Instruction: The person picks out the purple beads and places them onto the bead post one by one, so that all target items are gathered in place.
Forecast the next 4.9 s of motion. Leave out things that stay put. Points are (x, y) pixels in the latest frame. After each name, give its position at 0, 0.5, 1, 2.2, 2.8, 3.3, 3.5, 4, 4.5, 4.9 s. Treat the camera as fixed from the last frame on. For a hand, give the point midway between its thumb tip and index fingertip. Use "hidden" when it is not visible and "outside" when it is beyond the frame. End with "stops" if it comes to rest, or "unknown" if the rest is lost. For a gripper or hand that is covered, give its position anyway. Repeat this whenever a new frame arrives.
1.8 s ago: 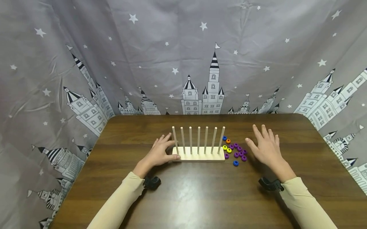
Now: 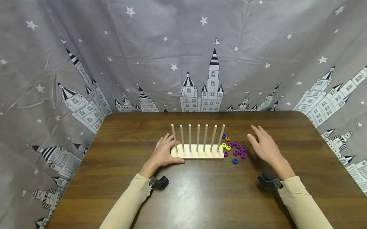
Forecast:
right hand: (243, 129) (244, 131) (240, 136) (237, 147) stops

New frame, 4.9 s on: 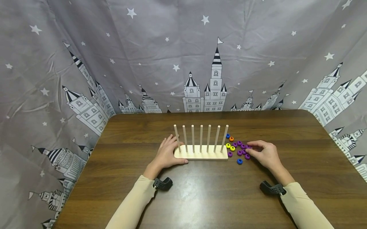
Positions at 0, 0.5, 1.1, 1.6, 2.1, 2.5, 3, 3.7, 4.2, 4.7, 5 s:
purple bead: (249, 147) (244, 143) (240, 137) (239, 135) (236, 124) (229, 118) (216, 116) (200, 115) (189, 114) (180, 118) (177, 120)
right hand: (240, 147) (236, 143) (231, 137) (230, 135) (228, 124) (220, 119) (207, 118) (192, 116) (181, 115) (172, 119) (169, 121)

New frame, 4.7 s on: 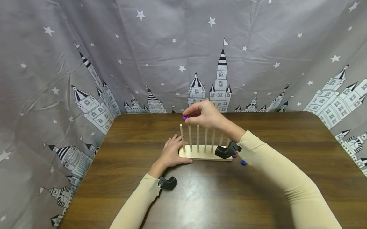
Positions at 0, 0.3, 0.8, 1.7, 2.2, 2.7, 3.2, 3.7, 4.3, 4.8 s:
purple bead: (186, 118) (183, 120) (181, 122) (180, 126) (180, 127) (180, 126) (180, 126) (180, 127) (184, 150) (184, 150)
right hand: (178, 119) (176, 121) (173, 123) (173, 126) stops

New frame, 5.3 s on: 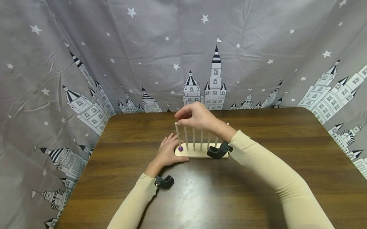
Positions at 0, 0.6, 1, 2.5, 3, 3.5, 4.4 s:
right hand: (170, 121) (205, 109) (228, 115) (244, 147) (244, 148) (241, 152) (239, 154)

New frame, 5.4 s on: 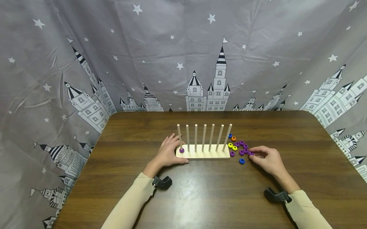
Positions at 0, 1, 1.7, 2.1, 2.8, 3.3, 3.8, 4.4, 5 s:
purple bead: (251, 154) (251, 153) (250, 153) (250, 145) (243, 125) (229, 111) (210, 110) (185, 114) (177, 120)
right hand: (243, 154) (243, 154) (241, 153) (241, 145) (234, 126) (221, 112) (202, 111) (177, 115) (170, 121)

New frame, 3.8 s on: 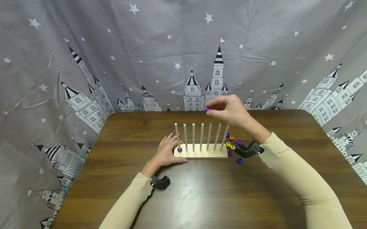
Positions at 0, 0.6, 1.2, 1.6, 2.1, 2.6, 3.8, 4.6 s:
purple bead: (208, 109) (182, 114) (175, 120) (175, 123) (176, 125) (176, 126) (180, 146) (180, 146)
right hand: (200, 110) (175, 115) (167, 121) (167, 124) (168, 126) (168, 126) (168, 126) (175, 117)

